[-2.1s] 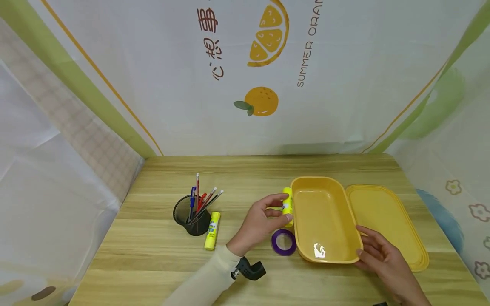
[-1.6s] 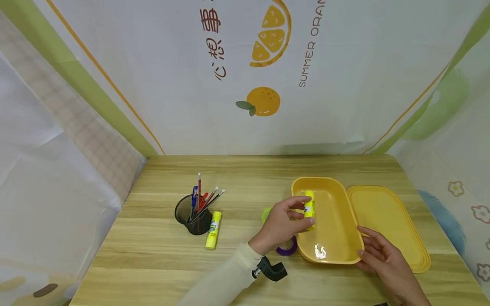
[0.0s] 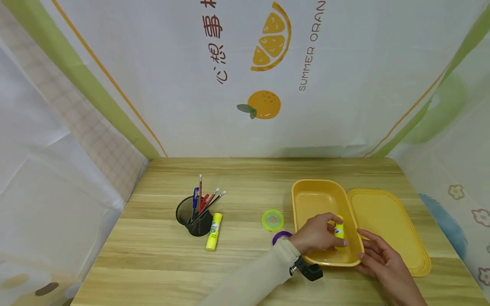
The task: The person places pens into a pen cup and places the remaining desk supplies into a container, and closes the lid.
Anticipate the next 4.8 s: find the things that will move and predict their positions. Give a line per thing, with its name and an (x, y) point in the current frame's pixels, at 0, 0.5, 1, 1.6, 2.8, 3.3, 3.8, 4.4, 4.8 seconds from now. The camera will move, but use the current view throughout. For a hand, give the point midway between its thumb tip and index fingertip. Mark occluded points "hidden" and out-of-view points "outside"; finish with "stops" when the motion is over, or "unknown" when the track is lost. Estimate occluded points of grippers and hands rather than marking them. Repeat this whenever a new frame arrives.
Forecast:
left hand: (343, 235) (343, 237) (343, 236) (344, 223) (287, 213) (264, 214) (240, 216) (221, 225) (213, 232)

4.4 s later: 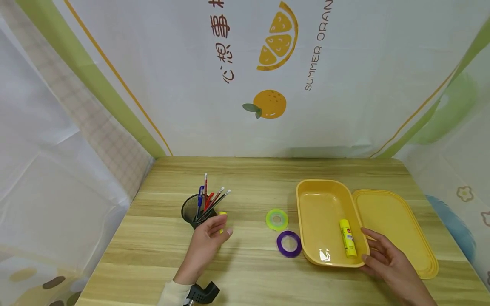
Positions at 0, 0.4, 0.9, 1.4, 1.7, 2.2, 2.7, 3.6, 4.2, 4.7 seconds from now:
large yellow glue stick: (220, 229) (220, 229) (218, 230) (219, 229) (220, 230) (220, 230) (229, 228) (244, 221) (264, 213) (277, 211)
left hand: (226, 224) (218, 230) (215, 233) (214, 234) (216, 234) (215, 232) (224, 231) (239, 222) (259, 214) (273, 212)

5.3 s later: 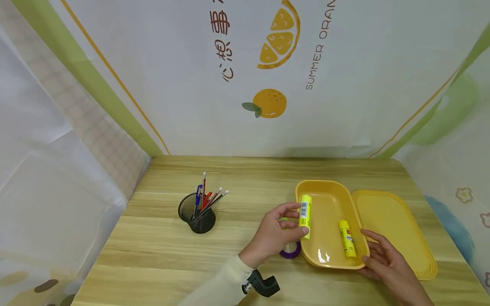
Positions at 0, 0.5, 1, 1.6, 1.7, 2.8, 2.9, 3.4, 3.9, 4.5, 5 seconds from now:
large yellow glue stick: (305, 217) (319, 219) (332, 224) (337, 226) (336, 227) (337, 232) stops
left hand: (302, 219) (317, 220) (329, 225) (335, 229) (334, 229) (334, 232) (335, 231) (338, 227) (337, 221) (307, 206) (281, 203)

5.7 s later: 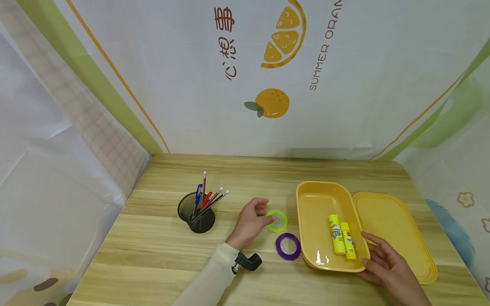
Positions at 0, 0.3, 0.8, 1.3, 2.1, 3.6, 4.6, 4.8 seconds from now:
green tape roll: (276, 221) (276, 221) (276, 221) (276, 221) (278, 222) (277, 214) (295, 204) (300, 203)
left hand: (269, 210) (268, 214) (271, 220) (273, 222) (275, 223) (275, 214) (294, 205) (300, 204)

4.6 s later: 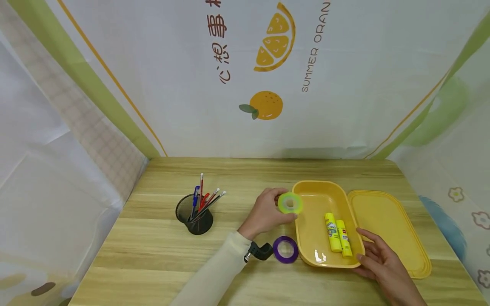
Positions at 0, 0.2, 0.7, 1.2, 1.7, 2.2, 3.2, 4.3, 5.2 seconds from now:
green tape roll: (290, 203) (295, 202) (308, 199) (310, 198) (313, 197) (310, 197) (312, 208) stops
left hand: (290, 204) (295, 202) (308, 200) (309, 198) (313, 197) (311, 198) (310, 196) (301, 191) (284, 223)

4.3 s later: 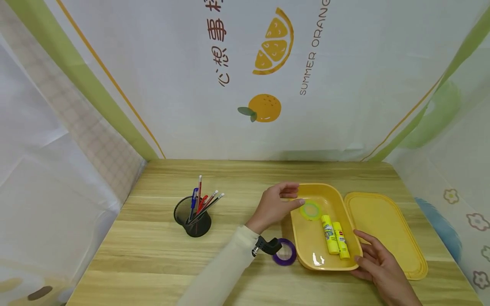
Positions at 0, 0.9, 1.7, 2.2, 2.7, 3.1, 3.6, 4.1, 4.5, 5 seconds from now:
purple tape roll: (284, 252) (284, 252) (284, 252) (284, 252) (284, 254) (284, 252) (281, 245) (277, 233) (276, 220) (287, 216)
left hand: (299, 193) (282, 224) (286, 242) (287, 251) (285, 258) (285, 255) (282, 245) (277, 232) (276, 220) (285, 216)

